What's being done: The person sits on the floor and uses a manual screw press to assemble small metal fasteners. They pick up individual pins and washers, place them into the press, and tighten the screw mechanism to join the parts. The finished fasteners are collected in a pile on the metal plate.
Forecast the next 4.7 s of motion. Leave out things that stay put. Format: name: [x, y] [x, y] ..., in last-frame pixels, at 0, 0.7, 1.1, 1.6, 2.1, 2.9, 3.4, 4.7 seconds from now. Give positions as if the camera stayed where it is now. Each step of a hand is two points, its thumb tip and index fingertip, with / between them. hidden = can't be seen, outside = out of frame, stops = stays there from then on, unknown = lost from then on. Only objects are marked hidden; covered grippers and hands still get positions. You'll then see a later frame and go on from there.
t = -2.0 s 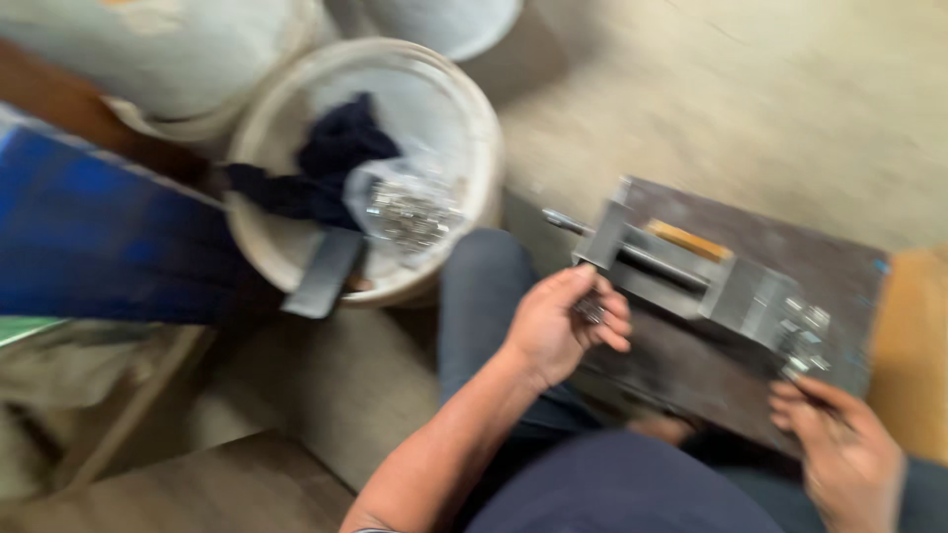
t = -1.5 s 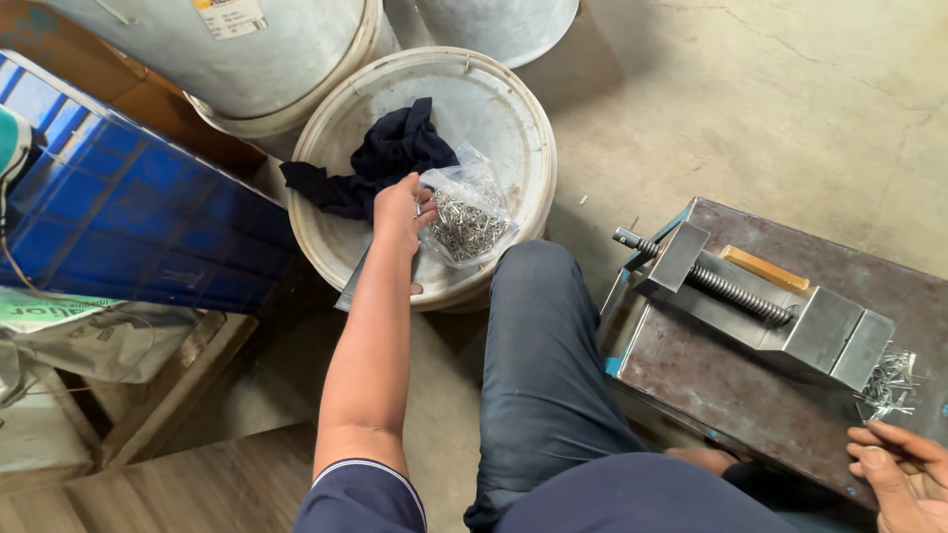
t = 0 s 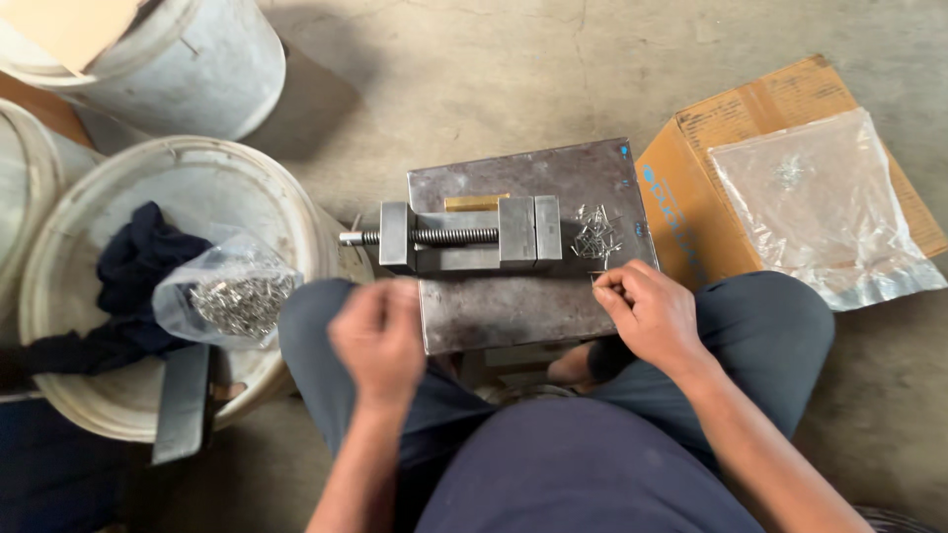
small metal pin: [600, 274] [596, 289] [594, 289] [590, 291] [590, 291] [561, 326] [535, 233] [525, 216]
left hand: [407, 283]/[406, 288] [355, 262]/[356, 268] [349, 263]/[365, 263] [330, 231]/[343, 260] [341, 250]/[357, 248] [554, 326]/[550, 341] [538, 315]/[520, 318] [548, 321]/[549, 283]
right hand: [596, 291]/[600, 287] [607, 301]/[606, 299] [606, 299]/[605, 298] [601, 301]/[599, 302] [603, 301]/[601, 302] [574, 328]/[569, 333] [548, 235]/[553, 228] [580, 310]/[583, 308]

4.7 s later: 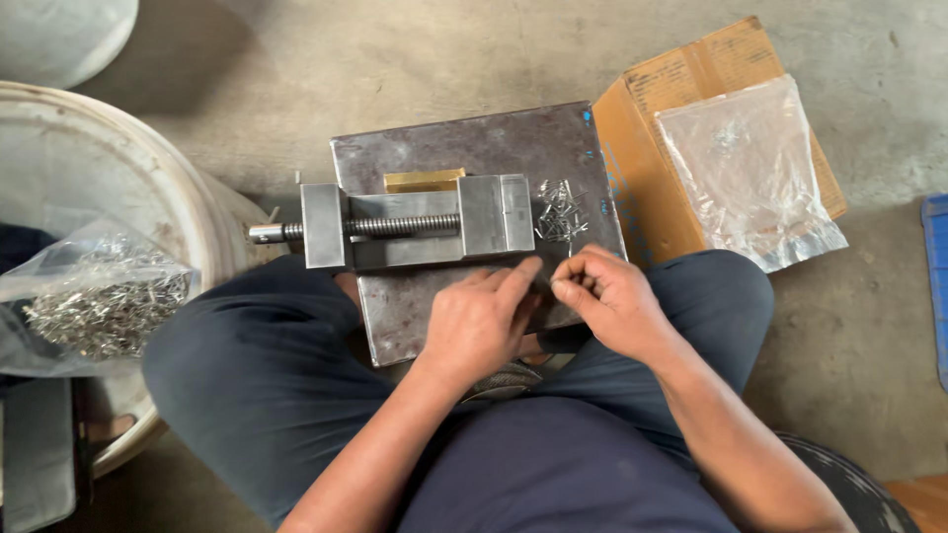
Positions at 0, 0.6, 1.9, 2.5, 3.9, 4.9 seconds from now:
small metal pin: [552, 281] [551, 251] [521, 207] [512, 207] stops
left hand: [531, 309]/[530, 267] [529, 306]/[523, 280] [523, 309]/[517, 289] [482, 340]/[421, 282] [326, 292]/[351, 265] [371, 314]/[356, 294]
right hand: [561, 291]/[563, 289] [558, 255]/[564, 248] [524, 207]/[529, 202] [595, 223]/[592, 214] [527, 196]/[530, 204] [585, 194]/[589, 189]

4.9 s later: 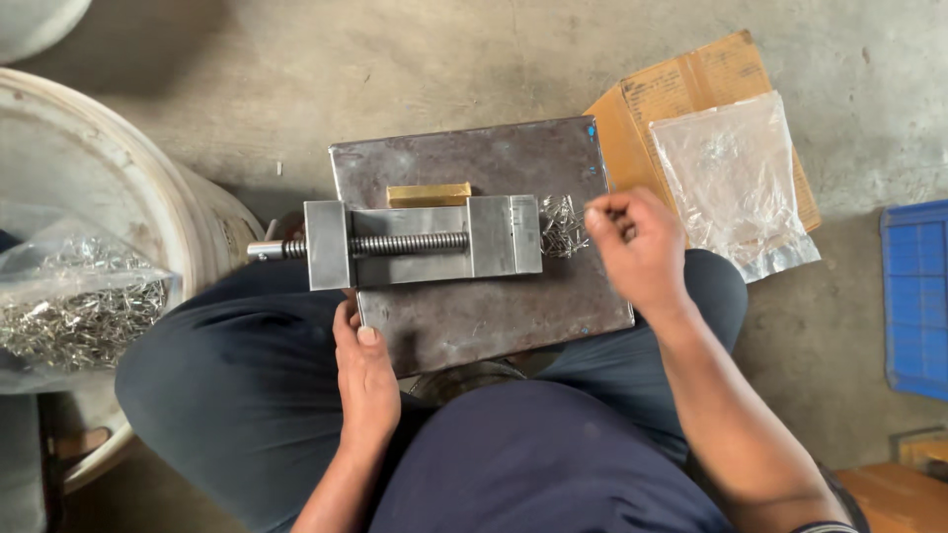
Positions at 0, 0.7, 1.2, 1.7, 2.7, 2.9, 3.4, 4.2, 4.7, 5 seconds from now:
small metal pin: hidden [573, 281] [557, 325] [545, 330] [529, 221] [524, 225] hidden hidden [525, 233] [525, 233]
left hand: [369, 328]/[346, 302] [365, 337]/[328, 307] [551, 377]/[529, 366] [561, 342]/[538, 348] [526, 335]/[523, 330] [527, 339]/[524, 331] [521, 334]/[518, 326] stops
right hand: [589, 210]/[593, 204] [578, 287]/[576, 278] [572, 329]/[564, 316] [560, 343]/[547, 317] [541, 222]/[545, 216] [535, 223]/[538, 215] [562, 228]/[557, 212] [567, 285]/[569, 282] [550, 289]/[555, 284] [550, 295]/[558, 297]

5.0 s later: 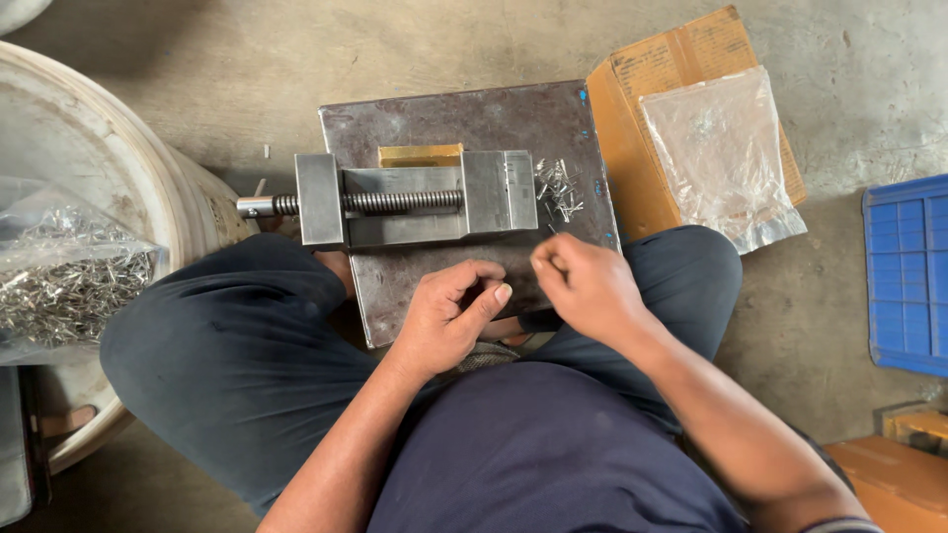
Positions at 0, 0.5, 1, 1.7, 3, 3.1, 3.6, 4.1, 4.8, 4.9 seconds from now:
small metal pin: [539, 258] [560, 277] [558, 285] [573, 296] [552, 283] [551, 282] [582, 294] [577, 280] stops
left hand: [505, 288]/[503, 280] [505, 289]/[502, 279] [506, 287]/[504, 279] [505, 287]/[502, 277] [528, 320]/[525, 288] [527, 320]/[524, 286] [524, 319]/[520, 281] [522, 313]/[521, 284] stops
right hand: [541, 258]/[548, 260] [571, 272]/[566, 275] [567, 285]/[568, 277] [579, 303]/[578, 283] [579, 304]/[553, 272] [580, 304]/[553, 271] [592, 293]/[575, 280] [601, 283]/[579, 264] [582, 290]/[572, 272] [603, 296]/[594, 284]

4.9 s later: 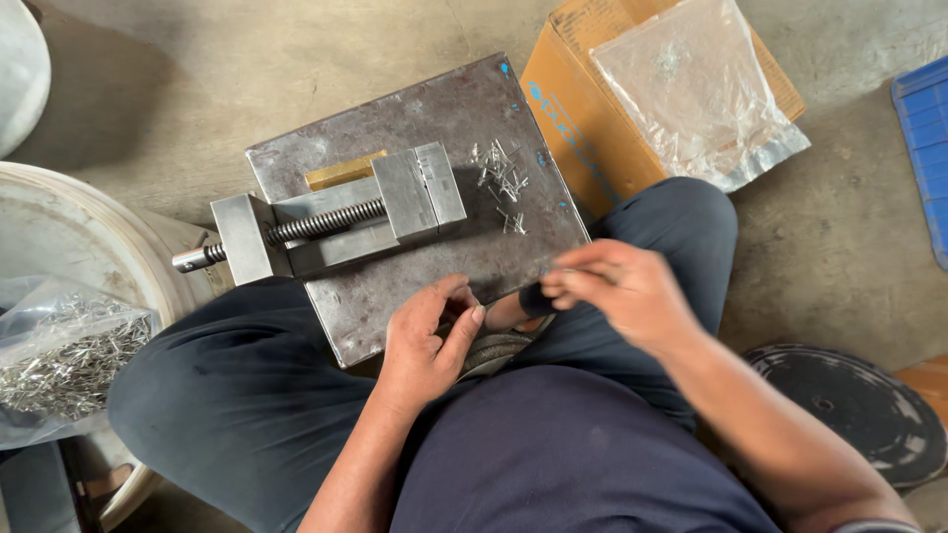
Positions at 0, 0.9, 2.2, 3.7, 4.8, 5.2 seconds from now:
metal stool with blue legs: [418, 209] [418, 209] [418, 209] [434, 230] [347, 227] [386, 209]
left hand: [481, 311]/[470, 280] [483, 300]/[474, 273] [463, 269]/[468, 289] [413, 299]/[374, 289] [245, 326]/[279, 307] [267, 303]/[271, 296]
right hand: [573, 278]/[563, 267] [527, 241]/[527, 232] [478, 204]/[483, 196] [583, 286]/[589, 274] [612, 211]/[612, 196] [575, 266]/[565, 235]

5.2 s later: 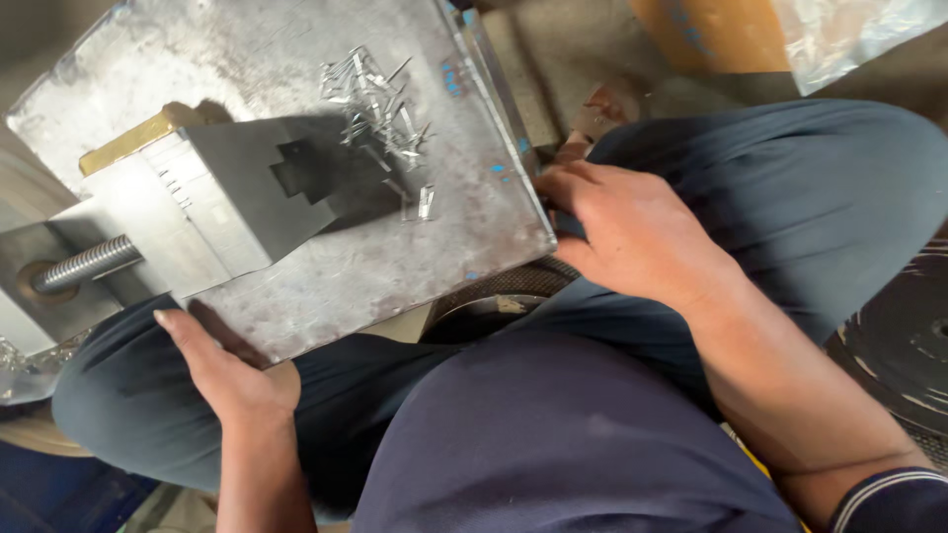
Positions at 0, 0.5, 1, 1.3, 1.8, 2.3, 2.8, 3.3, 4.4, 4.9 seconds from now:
steel screw vise: [118, 255] [126, 275] [124, 276] [112, 289] [101, 292] [93, 273] [85, 254] [111, 324] stops
metal stool with blue legs: [289, 155] [332, 180] [321, 181] [315, 182] [305, 194] [320, 235] [278, 178] [272, 194] [310, 309] [468, 246]
left hand: [163, 321]/[198, 279] [196, 341]/[243, 306] [197, 344]/[243, 325] [191, 347]/[238, 333] [203, 323]/[242, 314] [184, 284]/[220, 267] [192, 286]/[210, 264] [189, 351]/[203, 335] unknown
right hand: [548, 237]/[537, 185] [544, 214]/[528, 185] [541, 222]/[546, 200] [539, 230]/[549, 201] [502, 245]/[526, 189] [504, 208]/[520, 152] [550, 183]/[539, 145] [431, 133]/[425, 121] [397, 87]/[405, 84] [512, 139]/[520, 130]

